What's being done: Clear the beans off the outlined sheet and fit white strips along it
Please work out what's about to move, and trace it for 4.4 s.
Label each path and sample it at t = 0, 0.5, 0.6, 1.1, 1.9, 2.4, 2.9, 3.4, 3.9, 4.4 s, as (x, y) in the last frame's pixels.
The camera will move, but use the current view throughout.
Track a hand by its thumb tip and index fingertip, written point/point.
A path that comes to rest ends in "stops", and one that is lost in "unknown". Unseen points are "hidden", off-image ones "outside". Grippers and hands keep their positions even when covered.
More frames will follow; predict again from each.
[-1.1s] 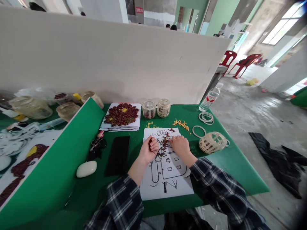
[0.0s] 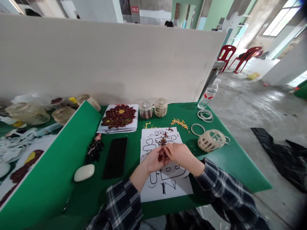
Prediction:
left hand: (166, 148)/(168, 148) (156, 143)/(156, 141) (152, 140)/(149, 142) (151, 137)/(149, 143) stops
right hand: (167, 149)/(169, 150) (176, 137)/(171, 136) (175, 139)/(169, 137) (171, 140)/(166, 137) (171, 140)/(169, 139) (169, 143)/(168, 139) (167, 141)/(166, 142) (171, 142)/(170, 142) (167, 146)/(166, 147) (165, 149)/(164, 146)

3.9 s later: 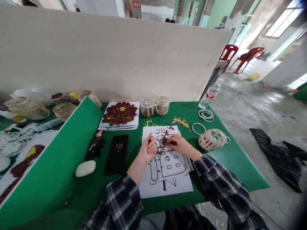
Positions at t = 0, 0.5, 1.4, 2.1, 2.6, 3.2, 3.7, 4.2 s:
left hand: (152, 134)/(151, 140) (152, 134)/(151, 140) (152, 135)/(151, 140) (152, 134)/(151, 140) (152, 134)/(150, 140) (155, 135)/(154, 139) (164, 144)/(168, 139) (163, 142)/(162, 140)
right hand: (168, 145)/(167, 145) (166, 147)/(165, 144) (173, 145)/(172, 146) (168, 141)/(172, 141) (177, 138)/(180, 140) (176, 145)/(177, 146) (180, 142)/(179, 142) (160, 149)/(162, 146)

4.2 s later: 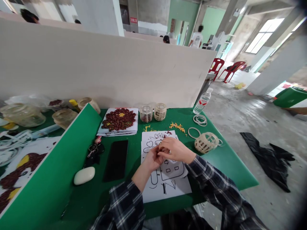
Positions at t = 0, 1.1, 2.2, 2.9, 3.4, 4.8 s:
left hand: (161, 146)/(161, 144) (154, 141)/(151, 144) (160, 145)/(162, 145) (162, 148)/(164, 144) (161, 146)/(163, 145) (159, 145)/(160, 143)
right hand: (159, 152)/(161, 150) (179, 149)/(177, 149) (176, 147)/(178, 149) (176, 147)/(180, 149) (179, 153)/(181, 154) (163, 143)/(161, 143)

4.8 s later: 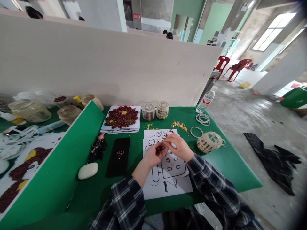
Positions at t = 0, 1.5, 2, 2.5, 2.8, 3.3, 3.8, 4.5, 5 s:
woven cream lattice jar: (209, 142) (179, 151) (187, 156) (197, 161) (179, 150) (136, 132) stops
handful of dark red beans: (159, 150) (162, 139) (168, 142) (175, 146) (180, 149) hidden hidden hidden hidden
left hand: (161, 143)/(163, 141) (160, 126)/(171, 124) (205, 151)/(206, 141) (216, 183)/(215, 147) (186, 168)/(168, 128) (142, 130)/(132, 125) (145, 132)/(131, 126) (161, 144)/(167, 134) (162, 143)/(161, 136)
right hand: (166, 141)/(164, 141) (177, 162)/(179, 139) unknown

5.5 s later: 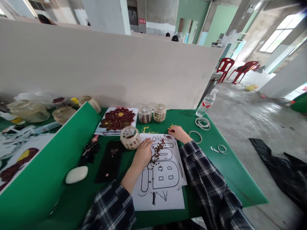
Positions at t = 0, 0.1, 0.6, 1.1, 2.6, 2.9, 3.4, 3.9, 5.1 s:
small bunch of dark red beans: (169, 137) (169, 137) (169, 137) (169, 137) (166, 140) (170, 136) (163, 139) (162, 138) hidden
left hand: (149, 147)/(154, 141) (148, 148)/(153, 140) (147, 145)/(153, 141) (158, 148)/(161, 144) (167, 156)/(173, 154) (168, 163)/(173, 156) (167, 163)/(173, 157) (167, 162)/(173, 156) (158, 149)/(160, 146)
right hand: (170, 132)/(168, 134) (171, 132)/(169, 134) (172, 133)/(169, 133) (171, 134)/(170, 134) (170, 143)/(166, 142) (172, 138)/(168, 138) (168, 141)/(163, 139) (163, 141)/(161, 140) (159, 154)/(157, 155)

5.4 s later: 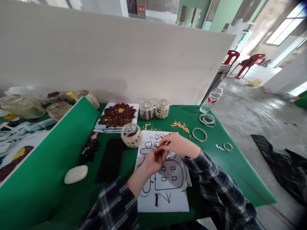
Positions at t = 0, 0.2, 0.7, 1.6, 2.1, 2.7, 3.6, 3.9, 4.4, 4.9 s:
left hand: (162, 148)/(165, 143) (164, 152)/(168, 145) (163, 149)/(171, 147) (164, 154)/(170, 145) (165, 151)/(169, 146) (161, 144)/(169, 144) (166, 152)/(173, 150) stops
right hand: (163, 146)/(160, 148) (178, 129)/(176, 129) (177, 130)/(174, 131) (167, 130)/(167, 130) (165, 131)/(163, 131) (163, 133)/(161, 132) (166, 137)/(162, 137) (164, 139)/(160, 136) (161, 136)/(160, 138) (163, 136)/(163, 138)

